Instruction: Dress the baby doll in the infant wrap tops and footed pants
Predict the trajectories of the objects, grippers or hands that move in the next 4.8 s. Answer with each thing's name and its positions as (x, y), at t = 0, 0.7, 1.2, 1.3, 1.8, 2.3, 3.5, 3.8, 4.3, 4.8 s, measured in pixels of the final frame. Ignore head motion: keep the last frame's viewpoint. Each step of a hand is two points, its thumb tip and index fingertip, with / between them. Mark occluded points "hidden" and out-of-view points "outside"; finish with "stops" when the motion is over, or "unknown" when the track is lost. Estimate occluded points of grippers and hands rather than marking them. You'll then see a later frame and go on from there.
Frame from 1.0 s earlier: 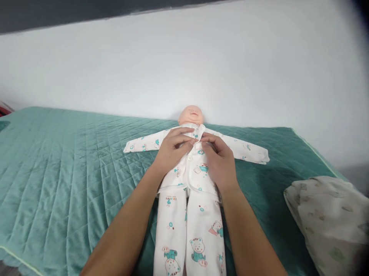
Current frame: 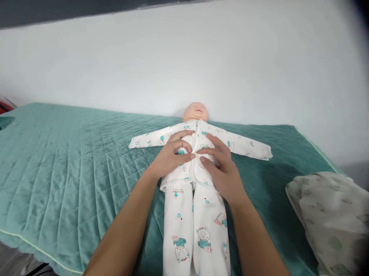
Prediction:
white infant top with teal print: (195, 150) (194, 151) (196, 151) (196, 151) (198, 151) (201, 143) (197, 148) stops
left hand: (194, 154)/(192, 155) (194, 154)/(190, 156) (197, 156)/(199, 148) (198, 157)/(200, 147) (197, 153)/(195, 154) (176, 138)/(175, 137) (168, 133)/(174, 126) (158, 131)/(164, 125) (160, 134)/(169, 125) (164, 139)/(165, 127)
right hand: (201, 158)/(198, 154) (202, 161)/(192, 155) (202, 157)/(197, 153) (199, 157)/(197, 154) (212, 153)/(215, 155) (212, 152)/(218, 143) (223, 140)/(224, 133) (236, 137)/(232, 131) (228, 145)/(216, 130) (227, 145)/(225, 134)

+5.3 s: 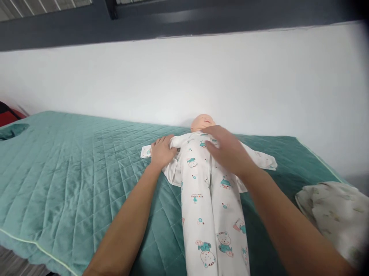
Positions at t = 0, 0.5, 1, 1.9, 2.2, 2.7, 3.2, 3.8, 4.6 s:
baby doll with white cloth body: (204, 159) (205, 157) (219, 159) (215, 162) (210, 164) (210, 164) (210, 164) (202, 162) (198, 161)
white infant top with teal print: (202, 159) (199, 157) (194, 162) (194, 164) (199, 161) (202, 158) (210, 163) (220, 164) (221, 167)
left hand: (173, 147)/(174, 136) (170, 143)/(171, 137) (167, 143)/(173, 137) (175, 148)/(175, 137) (170, 146)/(170, 139) (168, 150)/(170, 136) (233, 146)/(233, 140) (229, 146)/(231, 136) (237, 148)/(235, 146)
right hand: (209, 141)/(201, 131) (176, 145)/(175, 142) (185, 139)/(187, 135) (180, 144)/(179, 138) (206, 132)/(203, 130) (238, 151)/(236, 144) (244, 150)/(242, 146) (254, 152)/(249, 148) (254, 151)/(249, 149)

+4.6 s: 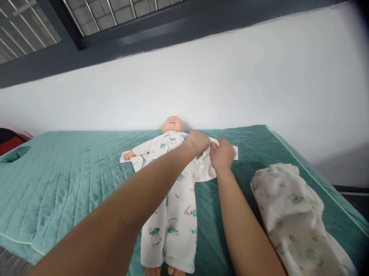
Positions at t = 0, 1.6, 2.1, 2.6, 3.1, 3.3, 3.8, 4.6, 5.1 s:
white infant top with teal print: (196, 162) (193, 162) (174, 158) stops
white infant pants with teal print: (170, 204) (170, 204) (170, 204) (160, 198) (160, 202) (160, 203) (160, 211) (162, 214) (163, 218)
left hand: (202, 143)/(203, 141) (195, 143)/(197, 137) (162, 138)/(163, 136) (160, 143)/(158, 143) (164, 148)/(157, 152) (162, 149)/(158, 154) (150, 153)/(149, 165) (143, 173)/(147, 178) (142, 172)/(147, 176)
right hand: (216, 144)/(215, 142) (228, 138)/(226, 137) (197, 141)/(196, 136) (171, 150)/(175, 138) (163, 163)/(166, 144) (161, 164)/(166, 148) (164, 162)/(173, 163) (169, 164)/(176, 169) (176, 176)/(179, 179)

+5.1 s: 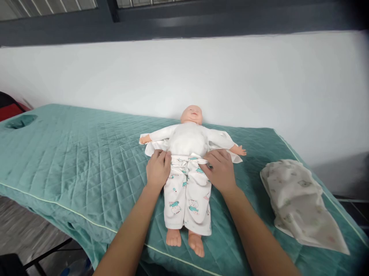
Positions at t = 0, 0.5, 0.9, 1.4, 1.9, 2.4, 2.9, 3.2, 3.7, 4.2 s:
left hand: (168, 153)/(169, 158) (168, 152)/(167, 163) (168, 152)/(167, 162) (173, 145)/(172, 152) (172, 150)/(168, 161) (170, 158)/(166, 169) stops
right hand: (201, 159)/(204, 162) (201, 160)/(212, 166) (203, 160)/(206, 159) (201, 161)/(206, 151) (200, 155)/(209, 158) (202, 162)/(211, 166) (211, 151)/(206, 144) (206, 145)/(200, 147) (209, 142)/(211, 143) (200, 143)/(198, 142)

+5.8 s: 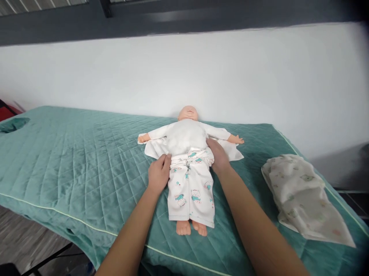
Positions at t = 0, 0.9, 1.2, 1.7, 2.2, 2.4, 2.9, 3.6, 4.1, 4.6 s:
white infant pants with teal print: (191, 186) (190, 187) (189, 189) (190, 190) (189, 190) (188, 186) (186, 177) (189, 182) (184, 196) (186, 247)
left hand: (169, 155)/(167, 167) (180, 165)/(175, 157) (181, 165)/(174, 162) (179, 166)/(173, 165) (177, 188)/(172, 175) (179, 179)/(173, 165) (178, 170)/(174, 167) (180, 184)/(176, 180) (179, 204)/(169, 208) (180, 261)/(163, 252)
right hand: (207, 138)/(202, 138) (190, 167)/(199, 163) (196, 176)/(203, 179) (195, 186)/(202, 178) (195, 172)/(204, 171) (194, 164)/(202, 163) (191, 160)/(200, 158) (189, 223)/(195, 196) (189, 220)/(193, 208) unknown

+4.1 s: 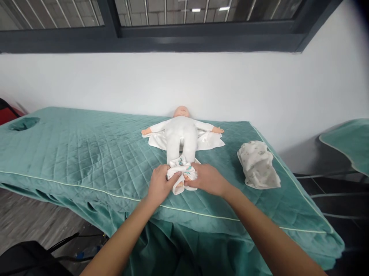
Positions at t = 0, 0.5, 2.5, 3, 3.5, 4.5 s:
baby doll with white cloth body: (182, 133) (182, 133) (176, 127) (128, 126) (120, 125) (103, 132)
white infant top with teal print: (184, 138) (184, 138) (184, 138) (184, 138) (184, 138) (180, 154)
white infant pants with teal print: (182, 173) (184, 199) (145, 163) (145, 163) (145, 163) (147, 182)
left hand: (179, 171)/(172, 176) (181, 184)/(170, 189) (170, 121)/(174, 126) (117, 121)/(123, 130) (112, 125)/(110, 125) (153, 127)/(152, 121)

